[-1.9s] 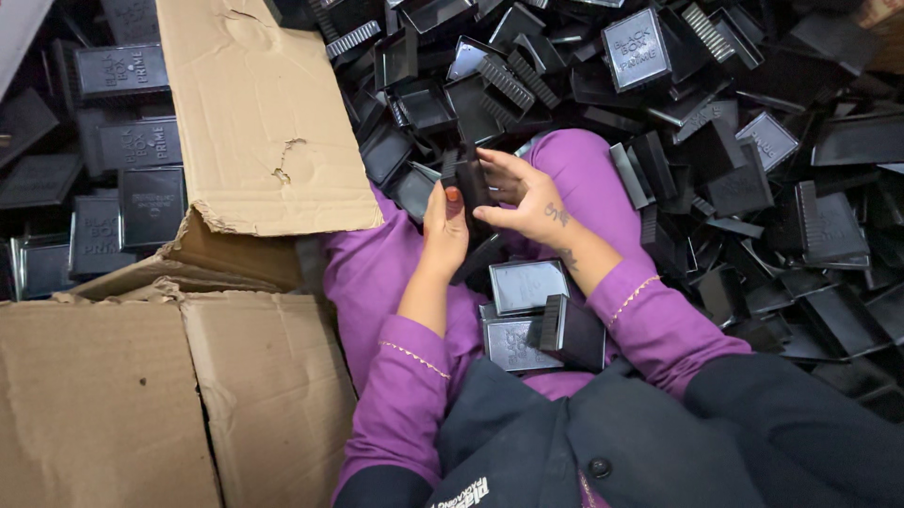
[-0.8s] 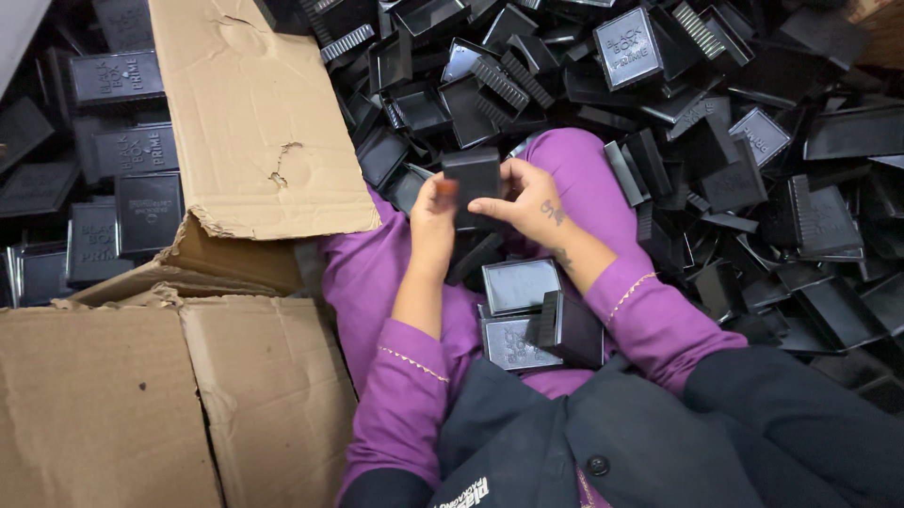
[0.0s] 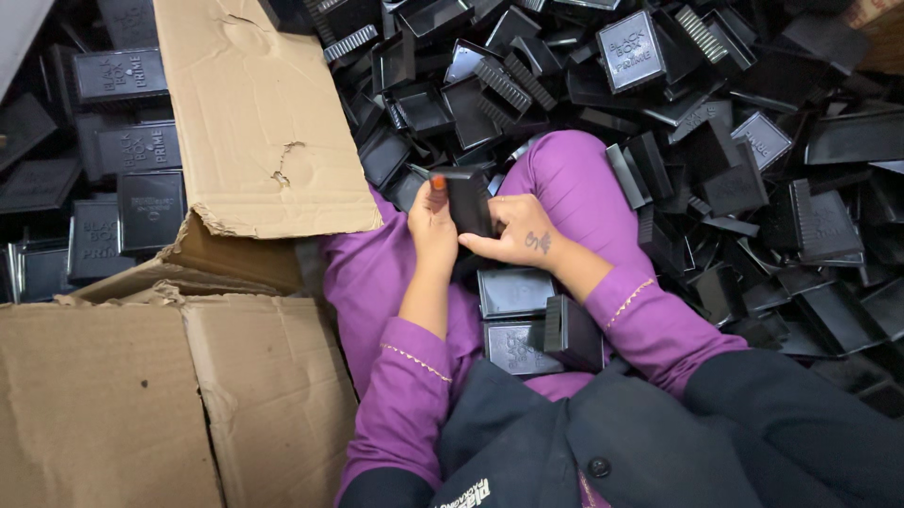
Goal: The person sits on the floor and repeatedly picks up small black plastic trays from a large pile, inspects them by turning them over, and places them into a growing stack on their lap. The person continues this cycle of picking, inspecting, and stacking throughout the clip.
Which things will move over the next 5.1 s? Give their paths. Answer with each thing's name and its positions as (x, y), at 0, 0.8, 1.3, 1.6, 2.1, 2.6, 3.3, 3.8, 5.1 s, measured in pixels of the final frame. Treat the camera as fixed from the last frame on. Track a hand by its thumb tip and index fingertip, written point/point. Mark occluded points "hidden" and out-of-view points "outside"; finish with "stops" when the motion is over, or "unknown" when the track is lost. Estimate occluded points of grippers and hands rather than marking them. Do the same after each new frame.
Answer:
bunch of black plastic trays: (465, 202) (462, 212) (436, 208) (440, 210) (423, 203) (436, 204) (432, 198) (439, 202) (417, 205)
black embossed plastic tray: hidden hidden (510, 110) (478, 197) (459, 171) (447, 181) hidden hidden hidden
black ribbed plastic tray: (503, 85) (503, 85) (503, 85) (503, 85) (503, 85) (503, 85) (474, 129) (453, 175) hidden
left hand: (440, 181)/(448, 176) (471, 213)/(466, 183) (406, 186)/(428, 181) (443, 186)/(466, 177) (433, 182)/(433, 168) (445, 201)/(438, 160) (422, 182)/(421, 174) (453, 196)/(435, 169) (423, 182)/(407, 172)
right hand: (466, 241)/(486, 228) (503, 198)/(498, 186) (503, 127)/(511, 96) (498, 162)/(488, 141) (469, 207)/(476, 146) (476, 219)/(467, 168) (498, 117)/(498, 102) (466, 173)/(454, 156) (487, 162)/(477, 149)

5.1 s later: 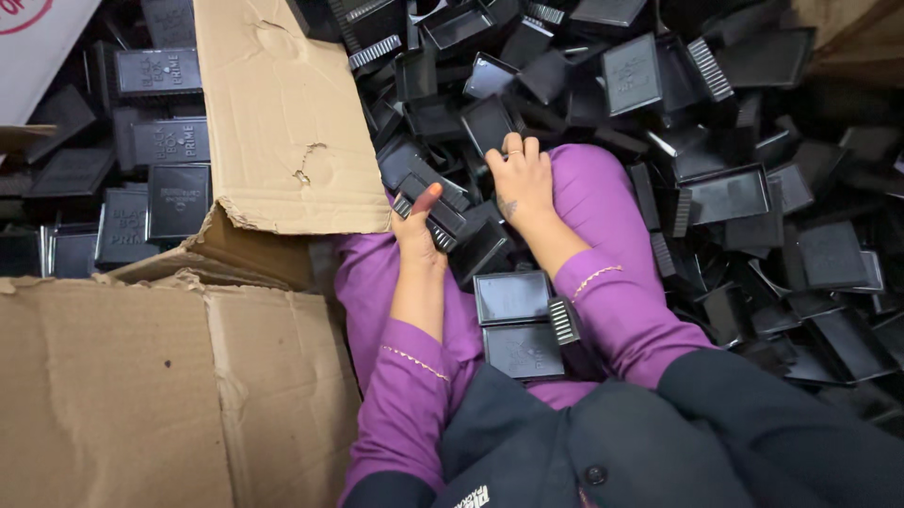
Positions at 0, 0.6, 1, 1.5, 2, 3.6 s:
bunch of black plastic trays: (429, 212) (439, 207) (445, 208) (448, 207) (457, 201) (492, 244)
black open plastic tray: (490, 126) (513, 126) (458, 180) (459, 180) (465, 181) hidden
left hand: (437, 190)/(422, 179) (442, 190)/(427, 179) (451, 193)/(438, 176) (459, 196)/(429, 177) (459, 210)/(442, 170) (508, 278)/(483, 211)
right hand: (500, 173)/(492, 161) (535, 130)/(558, 98) (477, 175)/(463, 166) (475, 184)/(468, 159) (487, 196)/(461, 171) (708, 122)/(747, 63)

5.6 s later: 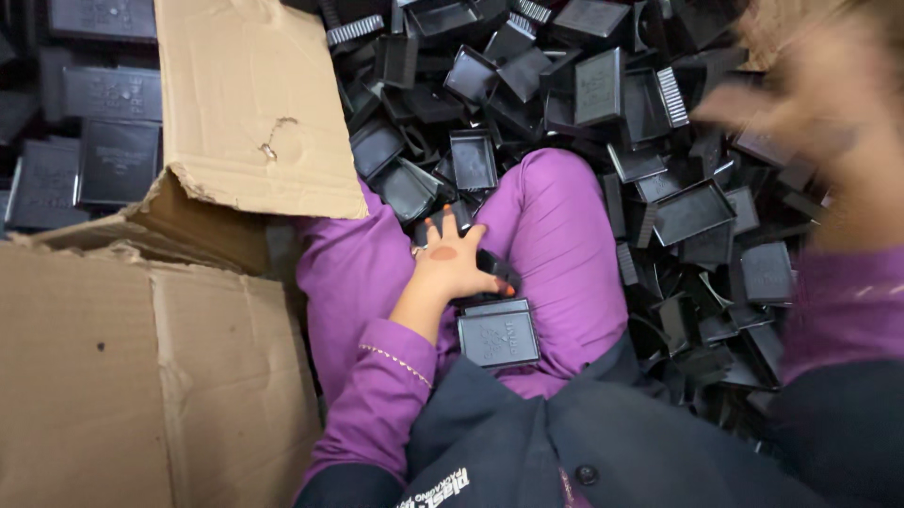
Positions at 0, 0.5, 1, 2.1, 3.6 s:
bunch of black plastic trays: (473, 254) (463, 265) (563, 220) (541, 220) (517, 241)
left hand: (506, 295)/(484, 227) (470, 268)/(447, 207) (449, 217)/(425, 183) (485, 292)/(465, 213) (526, 297)/(492, 192)
right hand: (646, 168)/(652, 90) (513, 307)/(463, 259) (553, 241)/(549, 210) (506, 263)/(539, 203) (509, 291)/(520, 215)

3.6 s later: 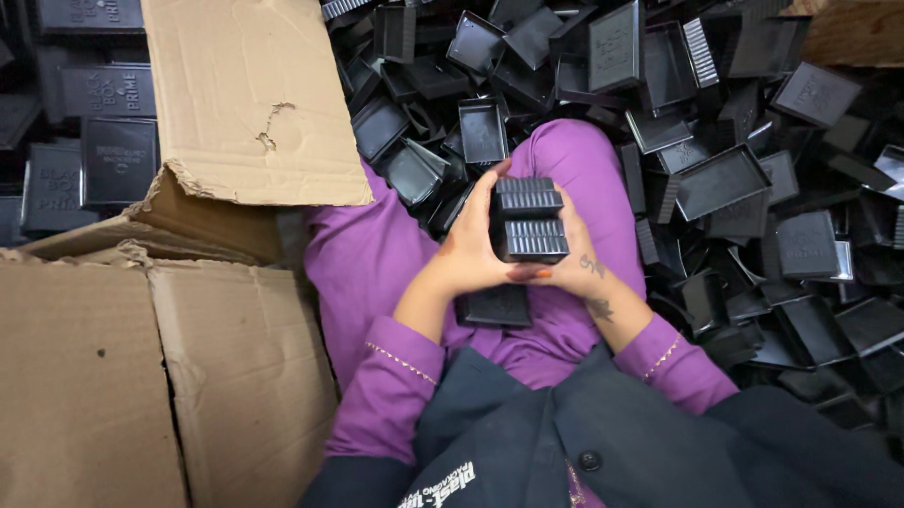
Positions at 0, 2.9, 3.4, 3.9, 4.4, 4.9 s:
black tray with Black Box lettering: (616, 48) (616, 48) (608, 37) (481, 129) (495, 155) (471, 170)
left hand: (538, 278)/(500, 169) (484, 202)/(465, 179) (474, 193)/(476, 177) (506, 178)/(453, 146) (483, 157)/(476, 134) (481, 171)/(458, 150)
right hand: (521, 272)/(531, 192) outside (574, 110)/(582, 51) (496, 186)/(493, 163) (508, 171)/(512, 126) (497, 190)/(489, 147)

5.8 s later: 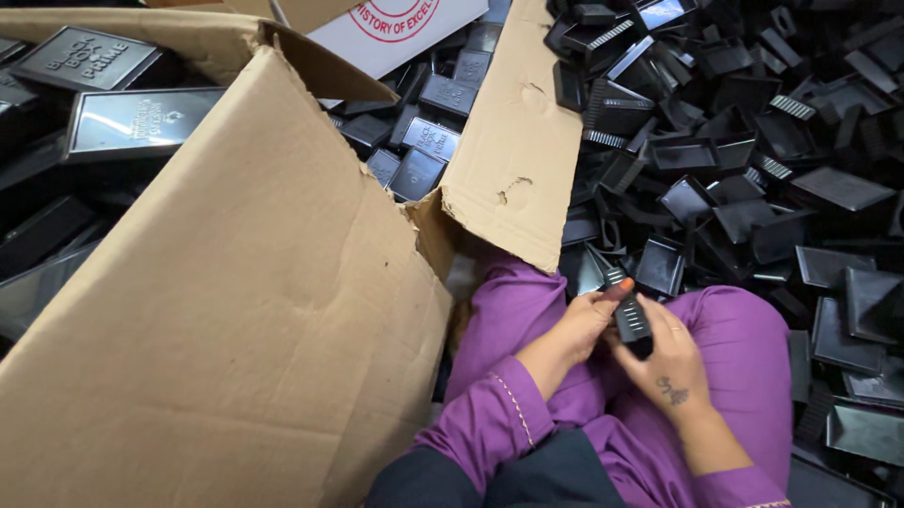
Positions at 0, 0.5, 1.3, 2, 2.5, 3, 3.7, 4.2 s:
black tray with Black Box lettering: (631, 320) (615, 331) (637, 369) (623, 326) (611, 312) (612, 329) (595, 309) (592, 310)
black plastic tray: hidden hidden (826, 268) (826, 268) (792, 266) (671, 329) (608, 285) (606, 283)
left hand: (629, 287)/(633, 296) (628, 300)/(631, 305) (667, 331)/(672, 353) (643, 306)/(649, 306) (628, 286)/(642, 288) (645, 303)/(663, 308) (594, 261)/(610, 272) (593, 269)/(604, 272)
right hand: (608, 340)/(639, 299) (603, 356)/(635, 361) (671, 317)/(654, 326) unknown

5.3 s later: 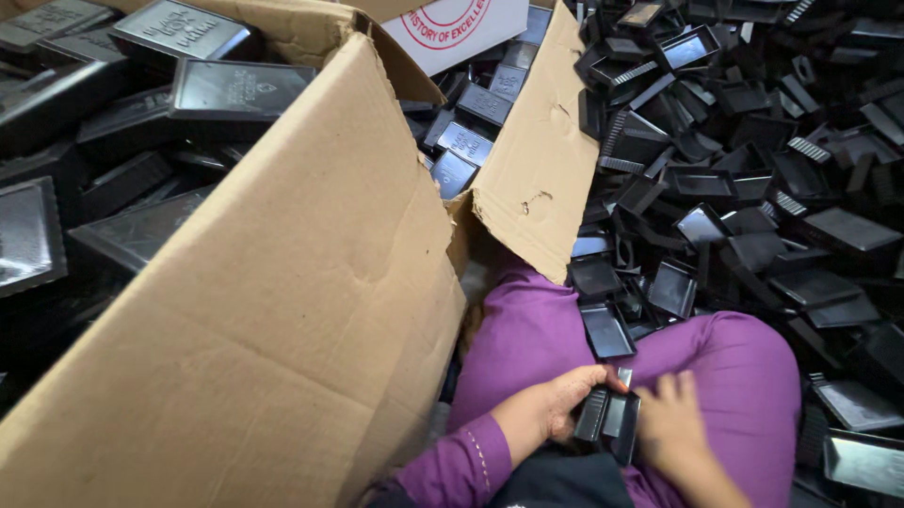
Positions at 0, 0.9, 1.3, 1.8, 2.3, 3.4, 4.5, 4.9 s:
black tray with Black Box lettering: (605, 421) (613, 414) (499, 267) (538, 344) (626, 400) hidden hidden hidden
black open plastic tray: (672, 289) (672, 289) (672, 289) (672, 289) (670, 296) (634, 324) (625, 330) (627, 329)
left hand: (620, 388)/(628, 405) (600, 381)/(645, 420) (475, 267)/(529, 240) (545, 328)/(534, 313) (638, 391)/(622, 347) (616, 354)/(614, 319) (598, 334)/(597, 314) (595, 340)/(592, 311)
right hand: (636, 427)/(640, 409) (811, 391)/(827, 382) (812, 401)/(828, 388) (678, 396)/(706, 354) (635, 315)/(660, 287) (638, 349)/(642, 319) (649, 354)/(643, 323) (641, 357)/(646, 329)

